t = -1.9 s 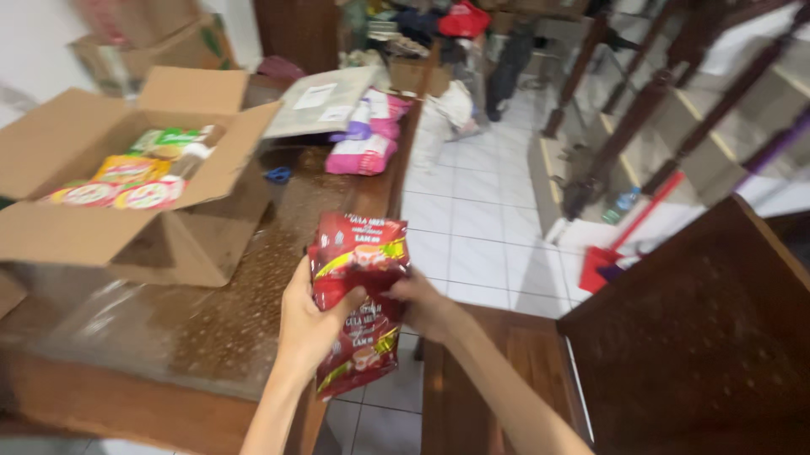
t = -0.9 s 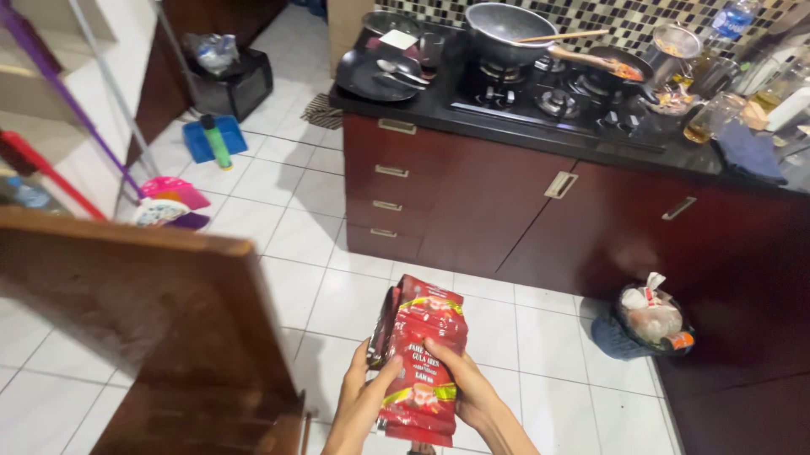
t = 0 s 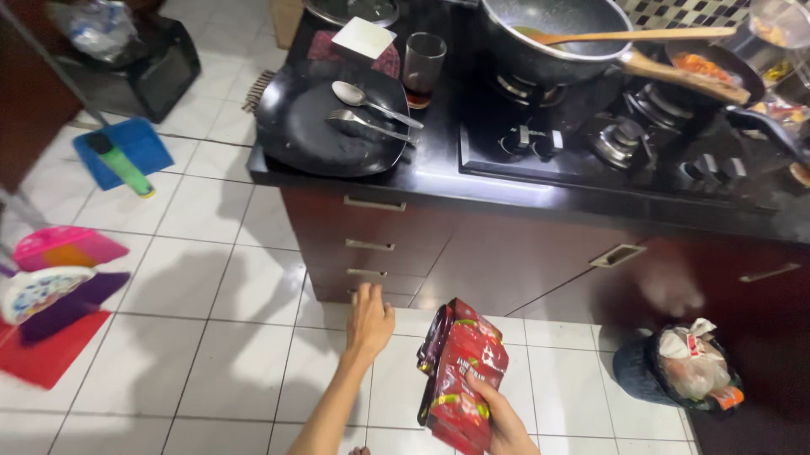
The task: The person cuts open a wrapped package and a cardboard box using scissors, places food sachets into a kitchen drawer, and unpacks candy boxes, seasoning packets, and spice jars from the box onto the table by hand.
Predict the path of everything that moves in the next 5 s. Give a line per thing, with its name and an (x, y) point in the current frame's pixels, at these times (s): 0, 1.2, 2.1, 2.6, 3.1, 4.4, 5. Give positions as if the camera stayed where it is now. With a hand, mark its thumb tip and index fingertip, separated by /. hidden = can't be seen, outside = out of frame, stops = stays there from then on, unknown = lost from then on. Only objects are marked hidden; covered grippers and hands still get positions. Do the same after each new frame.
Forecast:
red food sachets: (463, 374) (428, 353) (362, 276) (358, 269) (358, 269) hidden hidden
kitchen drawer: (367, 274) (356, 319) (335, 334) (344, 335) (350, 328) (396, 287) hidden
left hand: (387, 302)/(379, 286) (367, 420)/(366, 389) (331, 344)/(329, 341) (335, 431)/(346, 425) (346, 414)/(351, 404) (386, 339)/(365, 320) unknown
right hand: (470, 376)/(456, 374) (441, 350)/(424, 351) (358, 276)/(354, 279) (358, 374)/(365, 351) (391, 415)/(380, 404) (424, 311)/(410, 293) unknown

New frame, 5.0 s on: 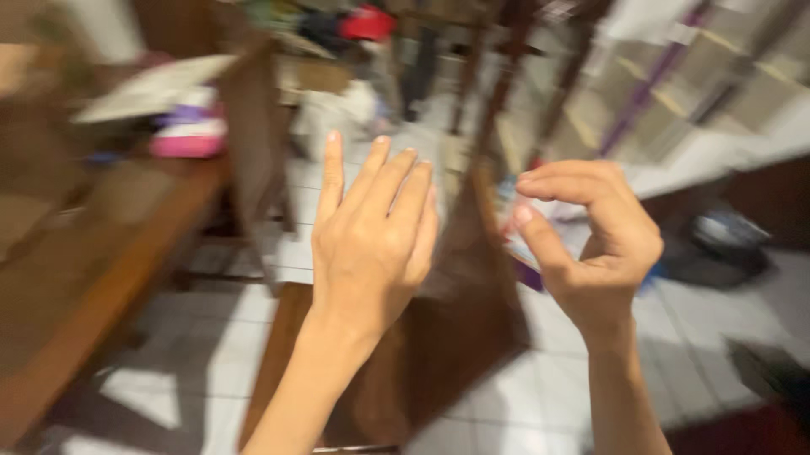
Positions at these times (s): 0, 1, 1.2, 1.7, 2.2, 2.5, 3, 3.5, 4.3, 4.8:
left hand: (425, 189)/(422, 160) outside outside outside outside outside outside outside outside outside
right hand: (523, 203)/(530, 193) outside outside outside outside outside outside outside outside outside

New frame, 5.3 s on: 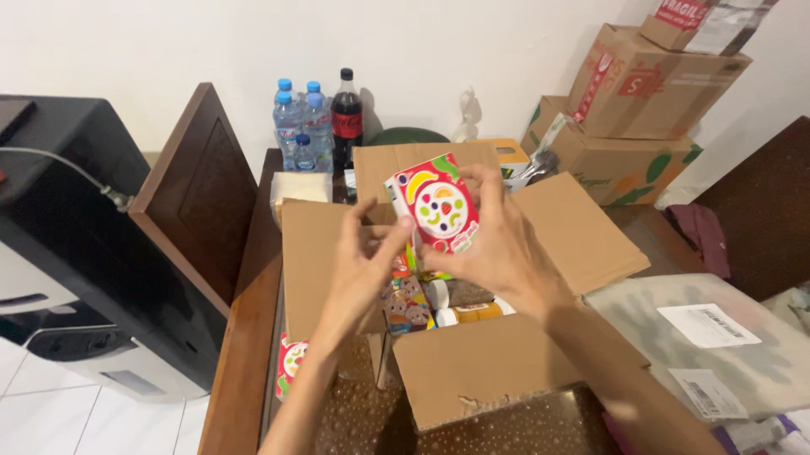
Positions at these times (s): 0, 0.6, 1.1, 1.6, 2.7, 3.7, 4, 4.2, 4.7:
open cardboard box: (466, 293) (466, 293) (466, 293) (466, 293) (474, 276) (508, 272) stops
pink fruit candy box: (292, 365) (292, 365) (292, 365) (292, 365) (292, 365) (292, 365) (294, 363) (305, 353) (327, 324)
pink fruit candy box: (437, 207) (352, 210) (204, 331) (259, 359) (269, 353) (269, 353) (249, 363) (262, 352) (287, 321)
blue and yellow cartoon candy box: (406, 306) (406, 306) (406, 306) (406, 306) (406, 306) (406, 306) (463, 285) (472, 277) (506, 242)
left hand: (401, 225)/(380, 206) (336, 229)/(318, 215) (184, 365)/(173, 349) (262, 379)/(235, 386) (390, 275)/(367, 241) (347, 288)/(320, 267) (301, 403)/(252, 363) (318, 393)/(279, 351) (337, 361)/(302, 319)
right hand: (425, 251)/(468, 171) (411, 235)/(402, 205) (341, 227)/(326, 210) (469, 252)/(457, 246) (493, 352)/(519, 317) (451, 286)/(448, 260) (447, 284)/(450, 261) (470, 263)/(454, 240) (541, 237)/(531, 228)

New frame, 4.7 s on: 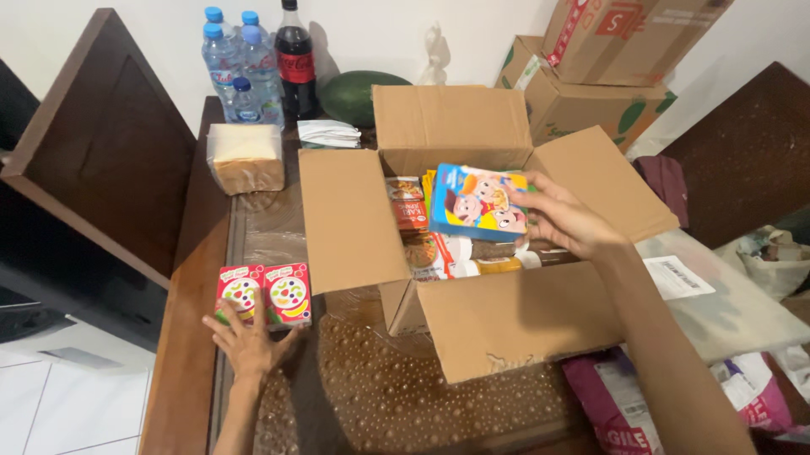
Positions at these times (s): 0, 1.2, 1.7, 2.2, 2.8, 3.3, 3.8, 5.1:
blue and yellow cartoon candy box: (480, 202) (334, 287) (322, 280) (332, 286) stops
dark brown spice jar: (483, 249) (483, 249) (483, 249) (481, 244) (479, 239) (470, 197) (425, 199) (333, 225)
yellow turmeric spice jar: (491, 267) (491, 267) (491, 267) (491, 267) (491, 267) (491, 267) (479, 263) (456, 223)
left hand: (300, 331)/(258, 289) (284, 327)/(283, 290) (275, 313)/(268, 270) (366, 206)/(364, 187) (457, 254)/(454, 227) (465, 188)/(471, 190) (414, 172)/(425, 178) (310, 203)/(340, 202)
right hand: (518, 194)/(507, 184) (349, 300)/(362, 292) (335, 296)/(367, 275) (463, 270)/(452, 229) (493, 255)/(471, 225) (498, 201)/(473, 185) (489, 264)/(465, 254) (453, 195)/(423, 200)

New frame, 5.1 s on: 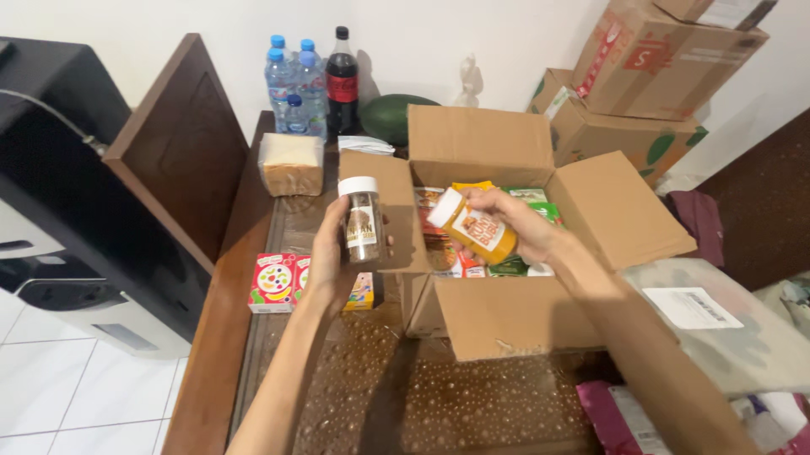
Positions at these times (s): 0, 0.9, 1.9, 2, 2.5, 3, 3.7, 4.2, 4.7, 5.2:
dark brown spice jar: (361, 220) (264, 341) (259, 334) stops
yellow turmeric spice jar: (473, 226) (291, 341) (287, 334) (286, 336) (283, 338) stops
spice jar with brown-picture label: (554, 250) (554, 250) (554, 250) (554, 250) (554, 250) (554, 250) (554, 250) (554, 250) (558, 255) (582, 208)
spice jar with red-picture label: (559, 272) (559, 272) (559, 272) (559, 272) (559, 272) (559, 272) (559, 272) (559, 272) (559, 281) (553, 252)
left hand: (343, 199)/(369, 201) (272, 338)/(254, 331) (260, 336)/(236, 325) (252, 336)/(234, 326) (262, 353)/(237, 335) (271, 353)/(241, 337) (304, 262)/(282, 226) (546, 262)/(524, 259) (556, 287)/(510, 245) (548, 244)/(537, 242)
right hand: (472, 201)/(445, 206) (286, 341)/(312, 325) (297, 339)/(319, 313) (297, 342)/(319, 314) (293, 354)/(311, 319) (287, 358)/(304, 322) (400, 328)/(409, 268) (574, 246)/(562, 225) (568, 276)/(548, 246) (573, 238)/(579, 203)

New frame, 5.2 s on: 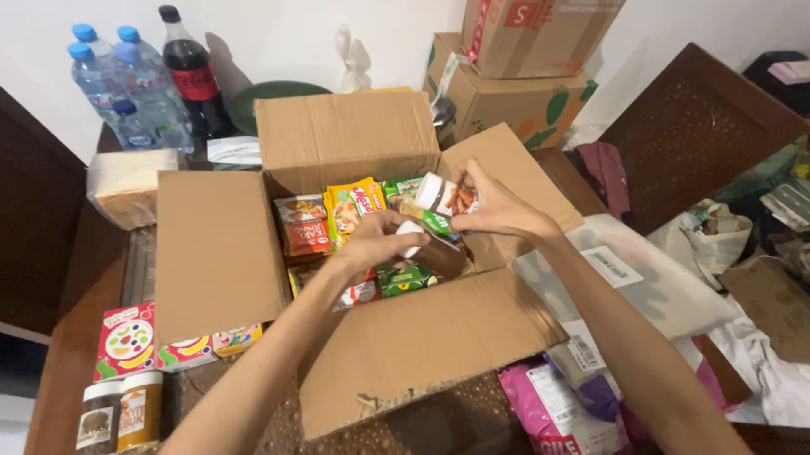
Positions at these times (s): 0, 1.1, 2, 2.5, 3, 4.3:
dark brown spice jar: (97, 418) (97, 418) (116, 409) (122, 403) (104, 409) (104, 416)
yellow turmeric spice jar: (139, 411) hidden (165, 401) (165, 399) (156, 409) (142, 399)
spice jar with brown-picture label: (449, 197) (201, 404) (227, 383) (238, 383) (231, 385) (191, 413)
spice jar with red-picture label: (432, 249) (162, 427) (192, 402) (198, 396) (190, 400) hidden
left hand: (426, 240)/(419, 237) (146, 402)/(157, 372) (197, 450)/(176, 386) (199, 439)/(175, 384) (194, 447)/(163, 379) (317, 189)/(308, 172)
right hand: (450, 229)/(451, 189) (158, 447)/(188, 377) (199, 412)/(232, 371) (220, 388)/(253, 358) (215, 397)/(259, 347) (404, 194)/(405, 143)

